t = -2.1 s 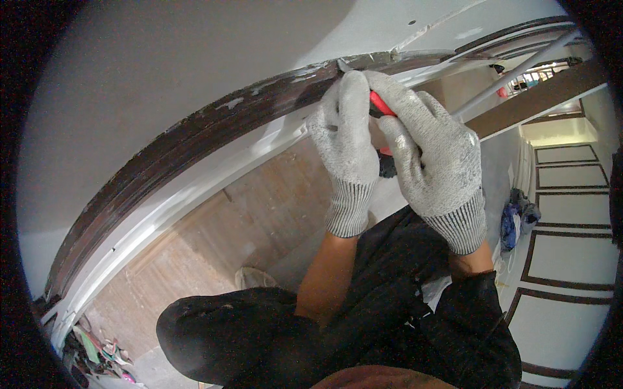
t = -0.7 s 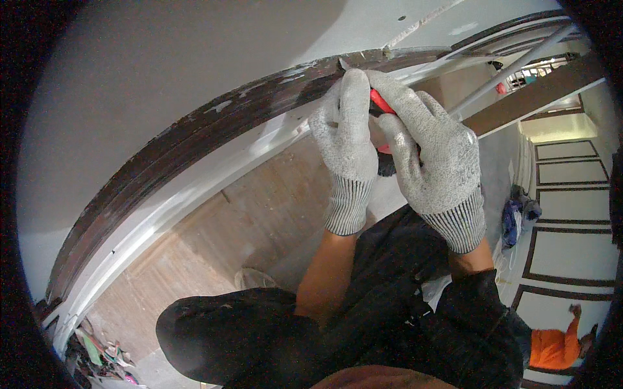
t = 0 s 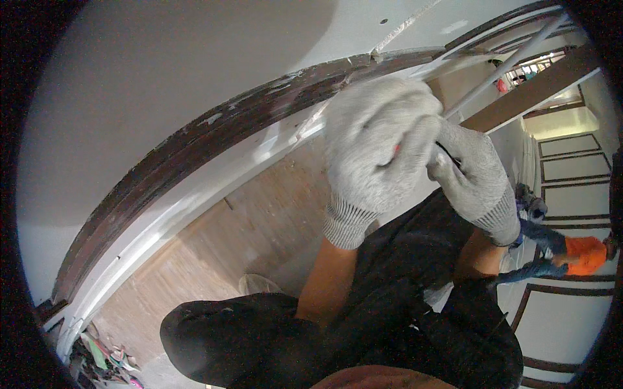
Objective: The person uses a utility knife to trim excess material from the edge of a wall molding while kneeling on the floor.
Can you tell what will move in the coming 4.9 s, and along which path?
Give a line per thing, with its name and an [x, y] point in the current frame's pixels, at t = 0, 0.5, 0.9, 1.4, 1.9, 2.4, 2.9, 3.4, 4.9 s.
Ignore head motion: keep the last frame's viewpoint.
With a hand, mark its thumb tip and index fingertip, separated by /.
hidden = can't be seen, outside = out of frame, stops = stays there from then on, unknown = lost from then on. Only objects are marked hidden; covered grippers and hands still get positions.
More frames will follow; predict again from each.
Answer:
red utility knife: [398, 149] [454, 102] [479, 106] [471, 112] [457, 140] [393, 133] [398, 122] [351, 177] [217, 177]
left hand: [416, 115]/[420, 103] [363, 89]/[341, 75] [435, 123]/[425, 92] [241, 121]/[203, 107] [416, 135]/[412, 105] [99, 225]/[60, 236] [298, 121]/[235, 95] [88, 267]/[71, 267] [177, 177]/[188, 157]
right hand: [427, 146]/[416, 118] [469, 113]/[449, 86] [483, 117]/[468, 90] [482, 124]/[468, 93] [468, 154]/[446, 120] [424, 148]/[363, 102] [441, 151]/[317, 98] [364, 207]/[313, 135] [225, 181]/[217, 143]

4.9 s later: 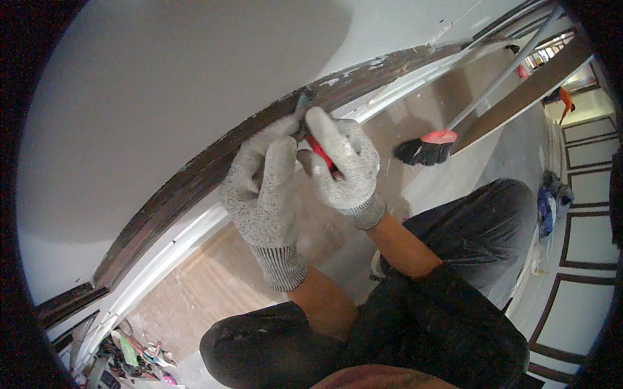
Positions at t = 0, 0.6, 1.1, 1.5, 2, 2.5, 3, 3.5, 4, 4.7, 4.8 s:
red utility knife: [313, 142] [305, 145] [320, 136] [352, 126] [342, 128] [342, 122] [343, 116] [374, 101] [416, 96] [290, 161] [287, 161]
left hand: [280, 137]/[283, 124] [279, 141]/[280, 122] [262, 140]/[271, 124] [259, 141]/[269, 125] [254, 143]/[264, 129] [249, 147]/[261, 131] [245, 149]/[259, 132] [246, 146]/[260, 131] [257, 138]/[266, 125] [146, 292]/[175, 241] [138, 294]/[155, 238]
right hand: [313, 150]/[313, 111] [315, 148]/[318, 105] [330, 136]/[341, 90] [353, 131]/[360, 88] [339, 136]/[356, 92] [337, 127]/[359, 85] [329, 127]/[353, 84] [363, 107]/[392, 73] [401, 104]/[413, 74] [296, 152]/[284, 144] [288, 150]/[278, 140]

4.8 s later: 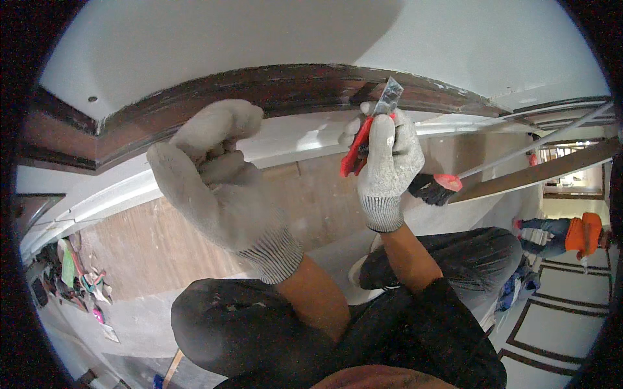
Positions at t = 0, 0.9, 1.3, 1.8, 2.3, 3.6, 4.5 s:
red utility knife: [369, 125] [307, 122] [306, 115] [308, 114] [304, 115] [297, 128] [349, 122]
left hand: [159, 168]/[225, 116] [158, 161]/[196, 114] [157, 160]/[194, 112] [154, 159]/[192, 112] [152, 164]/[196, 112] [148, 168]/[190, 116] [174, 131]/[205, 103]
right hand: [379, 116]/[367, 106] [326, 106]/[324, 94] [318, 103]/[321, 96] [321, 100]/[322, 90] [314, 101]/[317, 89] [293, 109]/[303, 86] [365, 101]/[362, 88]

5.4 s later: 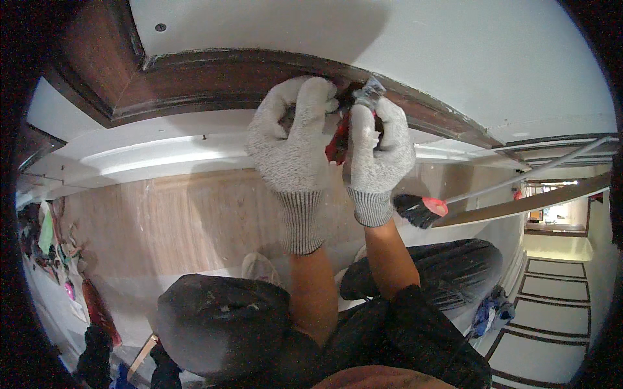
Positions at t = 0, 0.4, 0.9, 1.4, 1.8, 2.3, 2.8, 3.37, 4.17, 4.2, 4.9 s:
red utility knife: [349, 121] [338, 110] [339, 108] [345, 93] [339, 147] [342, 125] [337, 110] stops
left hand: [317, 84]/[318, 85] [314, 87]/[310, 84] [314, 88]/[308, 85] [327, 101]/[319, 93] [265, 96]/[276, 106] [285, 90]/[284, 88] [306, 95]/[299, 87] [323, 102]/[315, 88] stops
right hand: [358, 107]/[362, 96] [353, 97]/[354, 91] [349, 97]/[352, 92] [337, 116]/[338, 103] [349, 122]/[345, 116] [356, 98]/[350, 96] [349, 96]/[352, 89] [349, 94]/[350, 96] stops

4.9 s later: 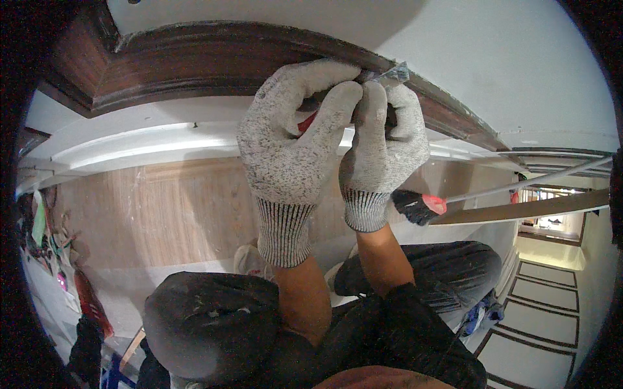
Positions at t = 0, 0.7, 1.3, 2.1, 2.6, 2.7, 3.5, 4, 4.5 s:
red utility knife: [355, 97] [358, 89] [319, 181] [312, 118] [332, 109] [331, 108] [296, 121] [281, 109] [271, 109]
left hand: [347, 90]/[338, 72] [338, 89]/[330, 73] [242, 51]/[260, 60] [297, 88]/[292, 80] [310, 88]/[303, 82] [309, 89]/[303, 81] [246, 77]/[242, 69] [232, 76]/[228, 66] [207, 77]/[210, 68]
right hand: [371, 86]/[370, 89] [350, 100]/[349, 93] [325, 143]/[308, 136] [329, 101]/[323, 87] [316, 121]/[317, 102] [317, 118]/[320, 97] [296, 124]/[304, 90] [265, 117]/[284, 82] [269, 114]/[287, 77]

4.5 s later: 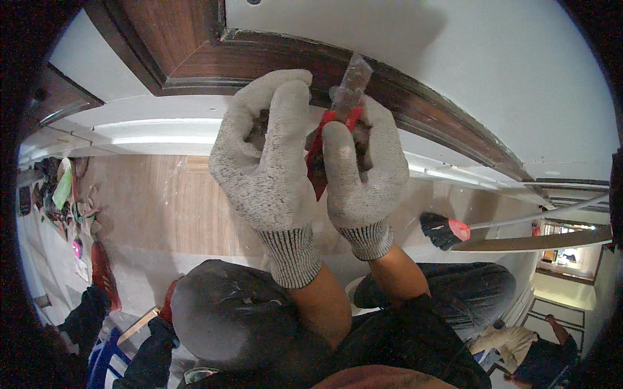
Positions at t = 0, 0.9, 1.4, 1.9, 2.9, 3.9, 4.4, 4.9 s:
red utility knife: [338, 122] [336, 121] [300, 111] [437, 170] [515, 240] [537, 208] [537, 217] [509, 187]
left hand: [295, 86]/[293, 78] [299, 90]/[294, 80] [245, 94]/[250, 80] [361, 98]/[348, 59] [464, 144]/[456, 148] [512, 189]/[520, 176] [497, 185]/[511, 176] [465, 178]/[486, 155]
right hand: [339, 125]/[352, 97] [330, 124]/[344, 96] [298, 117]/[318, 85] [423, 173]/[441, 141] [510, 240]/[506, 221] [538, 213]/[541, 190] [548, 218]/[547, 197] [516, 190]/[513, 163]

